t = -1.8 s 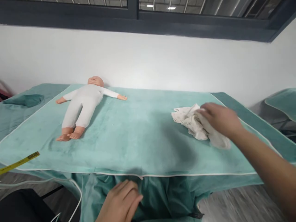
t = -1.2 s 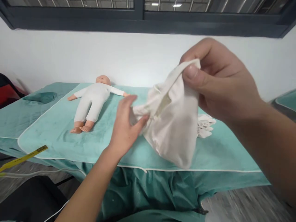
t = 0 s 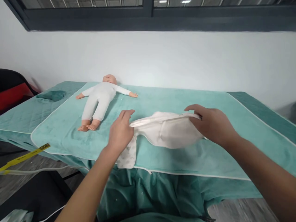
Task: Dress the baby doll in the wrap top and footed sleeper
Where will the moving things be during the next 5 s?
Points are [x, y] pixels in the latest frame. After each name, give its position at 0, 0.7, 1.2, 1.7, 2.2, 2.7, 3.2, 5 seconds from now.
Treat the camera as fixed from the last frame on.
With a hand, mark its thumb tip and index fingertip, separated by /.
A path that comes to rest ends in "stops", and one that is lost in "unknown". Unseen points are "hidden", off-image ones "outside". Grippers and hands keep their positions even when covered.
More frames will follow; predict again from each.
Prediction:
white printed wrap top: [164, 130] [150, 136] [155, 136] [154, 121] [152, 139] [149, 130] [150, 128] [151, 116]
left hand: [128, 126]/[135, 113] [141, 128]/[146, 120] [141, 113]/[142, 108] [115, 111]/[123, 107] [121, 109]/[118, 111] [141, 125]/[143, 121] [145, 117]/[144, 109] [165, 131]/[165, 123]
right hand: [193, 118]/[185, 113] [159, 121]/[154, 121] [156, 111]/[152, 110] [192, 110]/[181, 107] [183, 111]/[181, 112] [183, 118]/[183, 115] [170, 116]/[171, 114] [196, 103]/[198, 106]

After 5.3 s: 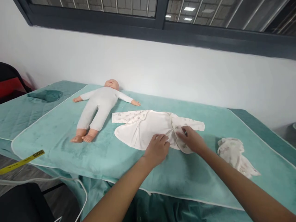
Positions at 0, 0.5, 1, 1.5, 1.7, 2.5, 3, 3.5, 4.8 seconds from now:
left hand: [167, 147]/[167, 146] [144, 136]/[145, 132] [136, 144]/[136, 142] [132, 143]/[133, 144] [131, 143]/[132, 144] [131, 143]/[131, 146] [131, 143]/[131, 145] [131, 143]/[131, 146] [132, 145]/[134, 142]
right hand: [179, 132]/[182, 132] [182, 134]/[181, 132] [139, 124]/[137, 119] [134, 135]/[136, 130] [137, 146]/[137, 133] [184, 144]/[185, 137] [190, 144]/[181, 138] [192, 135]/[191, 131] [141, 119]/[143, 117]

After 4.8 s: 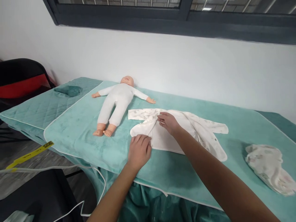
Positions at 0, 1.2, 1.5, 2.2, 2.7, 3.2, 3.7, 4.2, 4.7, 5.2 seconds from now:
baby doll with white cloth body: [119, 96] [119, 96] [119, 95] [123, 94] [175, 112] [181, 123] [178, 125] [178, 128] [179, 127] [180, 124]
white printed wrap top: [175, 131] [169, 131] [169, 131] [169, 131] [169, 131] [169, 131] [169, 131] [158, 133] stops
left hand: [149, 144]/[152, 141] [129, 122]/[132, 117] [109, 101]/[110, 103] [106, 98]/[116, 100] [164, 116]/[168, 117] [173, 126]/[171, 128] [156, 132]/[157, 126] [146, 116]/[147, 116] [144, 112]/[145, 116] [152, 116]/[151, 118]
right hand: [158, 117]/[160, 115] [143, 101]/[143, 99] [125, 88]/[131, 88] unknown

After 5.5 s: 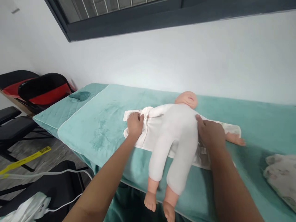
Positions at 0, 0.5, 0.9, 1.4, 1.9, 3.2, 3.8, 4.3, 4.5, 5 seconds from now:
baby doll with white cloth body: [179, 125] [178, 122] [173, 125] [172, 125] [172, 126] [160, 120] [161, 122] [163, 129] [161, 129] [161, 129]
white printed wrap top: [153, 131] [157, 130] [164, 126] [162, 127] [165, 129] hidden [189, 140] [170, 125] [165, 126] [159, 124]
left hand: [142, 115]/[141, 117] [151, 111]/[151, 115] [167, 114]/[169, 117] [149, 148]/[156, 137] [161, 150]/[165, 151] [185, 114]/[191, 114] [192, 119]/[192, 112] [173, 104]/[176, 102] [161, 107]/[161, 106] [163, 136]/[165, 132]
right hand: [201, 118]/[201, 131] [188, 123]/[197, 114] [184, 124]/[188, 116] stops

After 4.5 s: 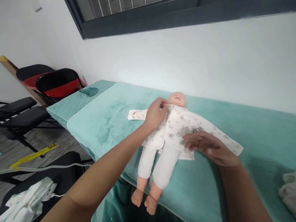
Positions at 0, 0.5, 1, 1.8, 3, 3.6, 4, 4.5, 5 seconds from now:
baby doll with white cloth body: [167, 131] [167, 131] [167, 131] [167, 131] [167, 131] [167, 131] [167, 131] [165, 129] [170, 115]
white printed wrap top: [170, 128] [162, 125] [159, 132] [167, 130] [162, 129] [160, 128] [162, 129] [163, 128] [169, 114]
left hand: [167, 108]/[168, 107] [168, 138]/[170, 134] [143, 132]/[146, 128] [127, 116]/[131, 114] [123, 116]/[125, 111] [123, 115]/[125, 111] [124, 114]/[125, 110] [151, 126]/[154, 123] [160, 114]/[159, 109]
right hand: [205, 149]/[189, 137] [180, 154]/[182, 149] [199, 157]/[200, 153] [207, 142]/[206, 138] [171, 162]/[173, 152] [161, 154]/[160, 155] [192, 139]/[192, 139] [184, 133]/[182, 133] [187, 116]/[184, 110]

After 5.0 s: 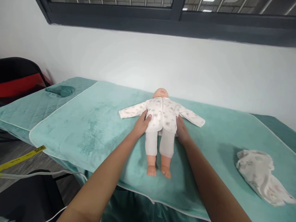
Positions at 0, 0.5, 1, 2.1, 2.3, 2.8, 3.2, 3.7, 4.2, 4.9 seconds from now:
white printed footed sleeper pants: [260, 175] [260, 175] [265, 171] [131, 189] [130, 198] [120, 218] [114, 198] [125, 201] outside outside
left hand: [151, 115]/[149, 110] [147, 114]/[147, 112] [143, 122]/[144, 120] [133, 153]/[132, 137] [135, 157]/[127, 133] [135, 163]/[140, 155] [117, 140]/[121, 140] [109, 130]/[124, 125] [133, 156]/[126, 156] [144, 161]/[144, 158]
right hand: [176, 115]/[172, 110] [176, 118]/[170, 114] [233, 168]/[242, 158] [140, 196]/[137, 197] [144, 202]/[142, 202] [151, 173]/[151, 173] [162, 159]/[167, 160] [173, 139]/[178, 141] [147, 190]/[153, 186] [135, 198]/[134, 184]

